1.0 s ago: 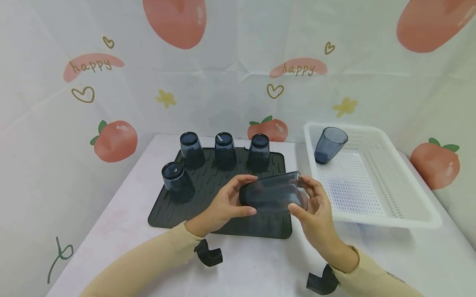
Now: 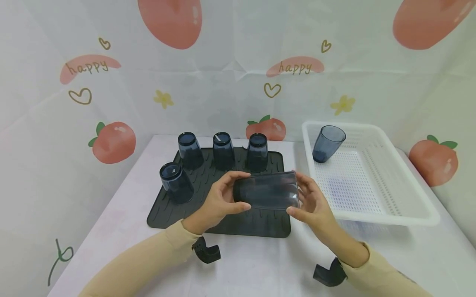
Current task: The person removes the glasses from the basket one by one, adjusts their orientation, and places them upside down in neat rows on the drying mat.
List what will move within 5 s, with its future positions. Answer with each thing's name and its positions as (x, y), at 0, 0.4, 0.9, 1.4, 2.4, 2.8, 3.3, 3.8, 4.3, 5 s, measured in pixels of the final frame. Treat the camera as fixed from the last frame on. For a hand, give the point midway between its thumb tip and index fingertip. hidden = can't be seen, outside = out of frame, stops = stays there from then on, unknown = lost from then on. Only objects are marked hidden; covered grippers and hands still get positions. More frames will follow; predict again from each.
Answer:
blue translucent glass: (267, 190) (260, 188) (253, 182) (248, 183) (240, 185) (234, 183) (226, 183) (219, 184) (216, 186) (215, 188)
left hand: (249, 191) (242, 188) (235, 183) (231, 182) (226, 178) (225, 178) (219, 171) (215, 172) (214, 174) (212, 177)
right hand: (287, 191) (287, 196) (282, 216) (280, 230) stops

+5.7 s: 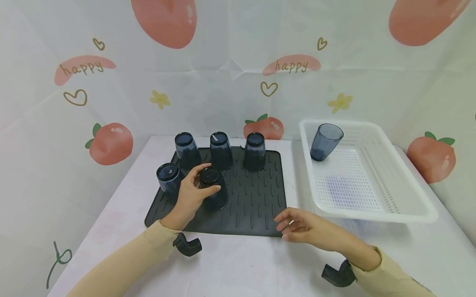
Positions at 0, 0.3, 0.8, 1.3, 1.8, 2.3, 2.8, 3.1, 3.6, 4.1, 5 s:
left hand: (212, 177) (212, 177) (212, 178) (213, 178) (213, 178) (211, 175) (209, 169) (219, 177) (240, 202) (250, 219) (253, 230)
right hand: (278, 231) (278, 232) (277, 232) (278, 233) (277, 232) (278, 232) (277, 232) (277, 233) (277, 232) (277, 233) (310, 158)

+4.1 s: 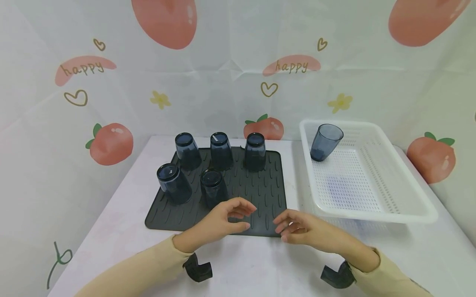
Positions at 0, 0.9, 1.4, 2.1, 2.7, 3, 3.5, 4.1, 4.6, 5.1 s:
blue translucent glass: (326, 142) (326, 142) (326, 142) (326, 142) (325, 143) (325, 142) (325, 142) (326, 147) (330, 143) (336, 136)
left hand: (251, 219) (253, 230) stops
right hand: (277, 233) (310, 159) (342, 115) (335, 129) (333, 134) (332, 134) (330, 134) (331, 136) (335, 132) (343, 125)

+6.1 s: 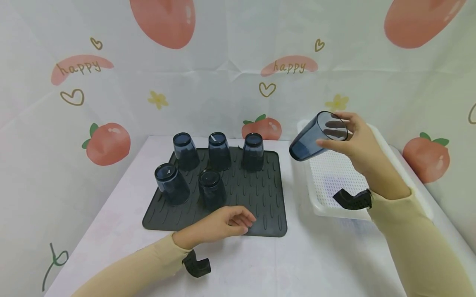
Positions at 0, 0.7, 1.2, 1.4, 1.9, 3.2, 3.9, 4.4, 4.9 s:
blue translucent glass: (317, 137) (296, 153) (290, 167) (287, 172) (280, 180) (274, 188) (271, 190) (267, 190) (260, 190)
left hand: (249, 227) (248, 226) (247, 225) (247, 221) (246, 199) (256, 196) (254, 197) (249, 194) (241, 188)
right hand: (325, 128) (305, 147) (301, 163) (298, 168) (292, 177) (288, 184) (288, 186) (286, 189) (285, 197)

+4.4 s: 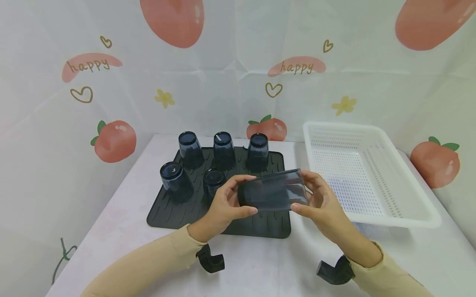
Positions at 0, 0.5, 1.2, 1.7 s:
blue translucent glass: (272, 191) (265, 190) (259, 185) (260, 185)
left hand: (255, 195) (247, 188) (242, 180) (248, 179)
right hand: (291, 190) (291, 199) (280, 233) (280, 237)

